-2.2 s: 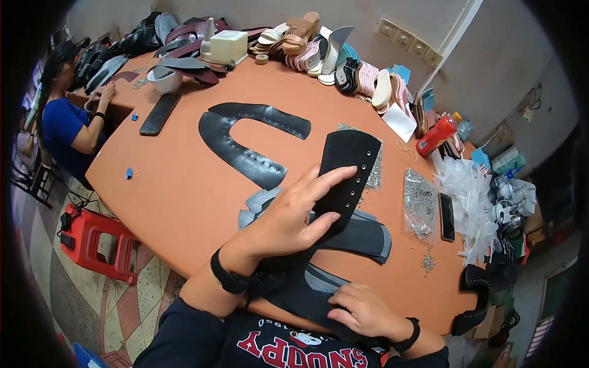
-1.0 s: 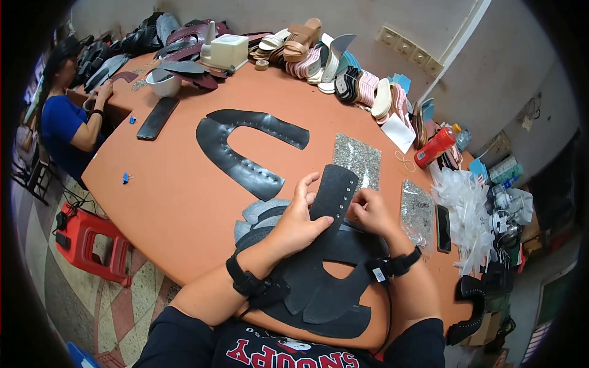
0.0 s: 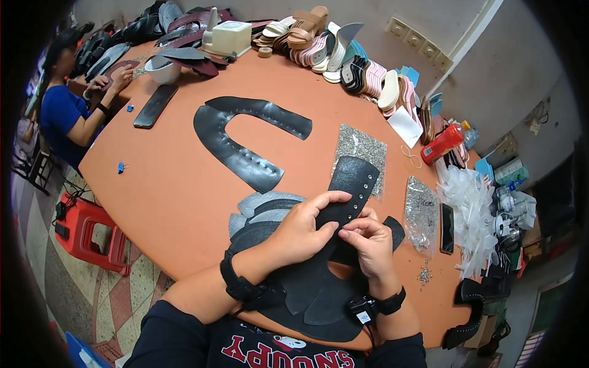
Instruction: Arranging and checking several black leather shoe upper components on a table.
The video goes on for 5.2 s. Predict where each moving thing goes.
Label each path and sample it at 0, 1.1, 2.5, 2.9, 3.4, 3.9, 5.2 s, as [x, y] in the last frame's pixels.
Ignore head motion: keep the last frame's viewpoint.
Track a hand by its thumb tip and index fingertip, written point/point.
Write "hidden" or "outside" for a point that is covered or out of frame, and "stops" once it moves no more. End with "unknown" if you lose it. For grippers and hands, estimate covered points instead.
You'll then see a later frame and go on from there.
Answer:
right hand: [339, 233]/[344, 228] [366, 207]/[366, 205] [341, 228]/[351, 219] [337, 226]/[355, 219] [341, 230]/[355, 222] [342, 232]/[354, 231] [363, 206]/[366, 204]

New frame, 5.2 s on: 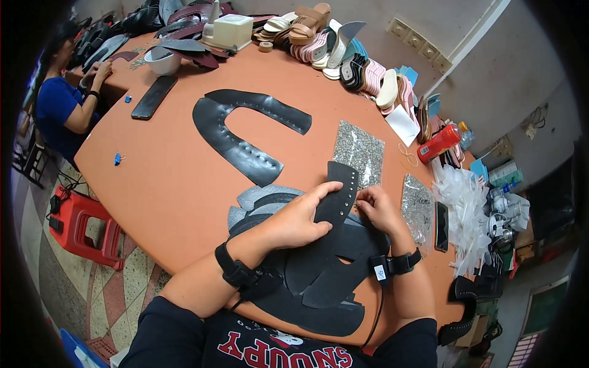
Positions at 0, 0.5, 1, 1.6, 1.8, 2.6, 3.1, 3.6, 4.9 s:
left hand: [328, 227]/[339, 191] [329, 223]/[340, 187] [328, 221]/[340, 187] [329, 221]/[339, 185] [332, 222]/[344, 185] [334, 225]/[352, 193] [328, 220]/[342, 191] [325, 222]/[338, 187] [332, 223]/[346, 188]
right hand: [361, 202]/[363, 201] [364, 200]/[366, 197] [367, 198]/[365, 195] [368, 213]/[365, 208] [348, 227]/[347, 221] [347, 221]/[361, 211] [365, 201]/[367, 200] [362, 211]/[363, 212] [339, 230]/[345, 226]

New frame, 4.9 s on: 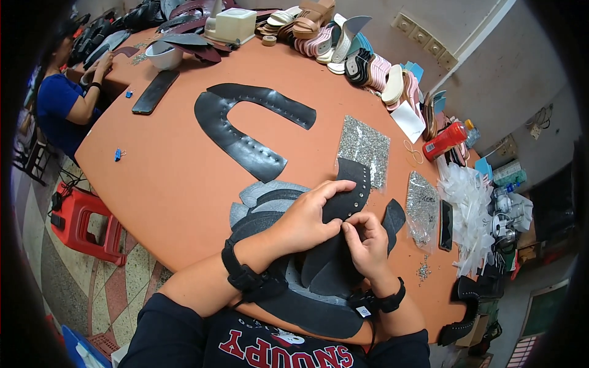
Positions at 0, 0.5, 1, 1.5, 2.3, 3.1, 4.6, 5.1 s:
black leather shoe upper with metal studs: [333, 245] [334, 240] [332, 238] [334, 235] stops
right hand: [344, 227]/[349, 224] [372, 201]/[373, 199] [365, 201]/[368, 201] [366, 201]/[368, 201] [344, 218]/[355, 208] [489, 284]/[503, 271] [438, 228]/[444, 209] [389, 209]/[389, 203]

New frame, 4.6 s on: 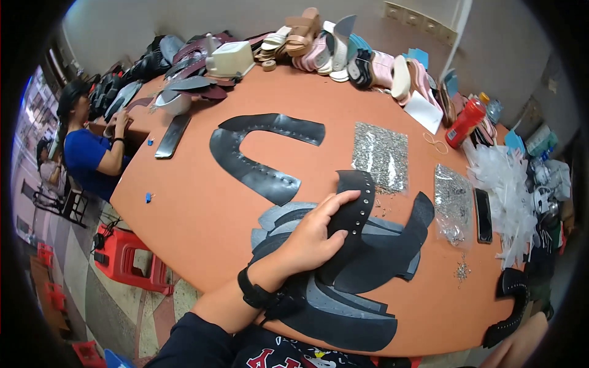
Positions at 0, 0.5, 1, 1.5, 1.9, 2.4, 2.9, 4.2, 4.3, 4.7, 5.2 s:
black leather shoe upper with metal studs: [350, 244] [354, 245] [353, 241] [352, 247] [352, 249] [356, 246] [357, 245] [360, 249] [362, 247] [359, 238] [364, 240]
left hand: [346, 234]/[357, 195] [344, 235]/[355, 197] [345, 233]/[354, 194] [345, 232]/[353, 192] [346, 235]/[357, 195] [350, 238]/[355, 194] [349, 239]/[354, 206] [357, 235]/[355, 187] [360, 238]/[339, 177] [353, 230]/[327, 190] [353, 240]/[349, 196]
right hand: [451, 229]/[455, 206] [407, 213]/[407, 207] [384, 216]/[385, 210] [362, 241]/[363, 237] [358, 237]/[367, 228] [398, 206]/[397, 207] [389, 215]/[390, 212] [366, 240]/[372, 224] [373, 237]/[375, 223] [383, 208]/[383, 203] [385, 227]/[384, 221]

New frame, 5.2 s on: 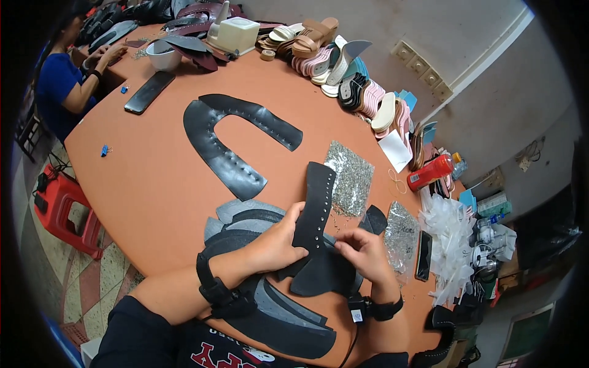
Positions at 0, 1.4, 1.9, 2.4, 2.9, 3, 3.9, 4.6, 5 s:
left hand: [307, 252]/[311, 209] [309, 259]/[320, 223] [305, 254]/[325, 224] [303, 251]/[315, 217] [303, 251]/[317, 215] [303, 252]/[316, 215] [310, 258]/[314, 219] [309, 258]/[316, 220] [314, 259]/[320, 222]
right hand: [337, 245]/[336, 239] [324, 259]/[330, 257] [341, 236]/[344, 234] [339, 259]/[340, 257] [336, 262]/[339, 258] stops

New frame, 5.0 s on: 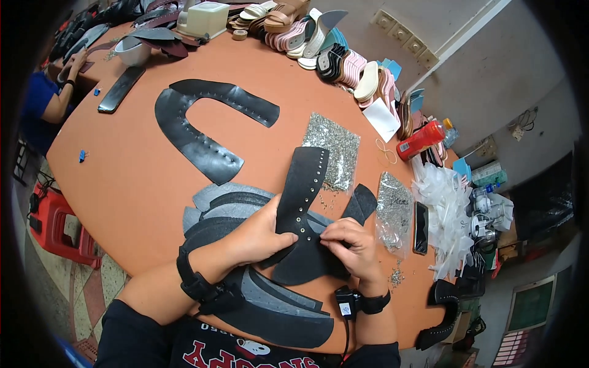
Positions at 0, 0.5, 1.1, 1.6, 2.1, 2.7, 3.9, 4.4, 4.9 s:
right hand: [324, 243]/[324, 238] [317, 250]/[317, 245] [315, 249]/[320, 244] [313, 247]/[324, 238] [314, 252]/[318, 240] [396, 263]/[406, 225] [467, 295]/[482, 246] [480, 283]/[492, 235] [333, 214]/[335, 210]

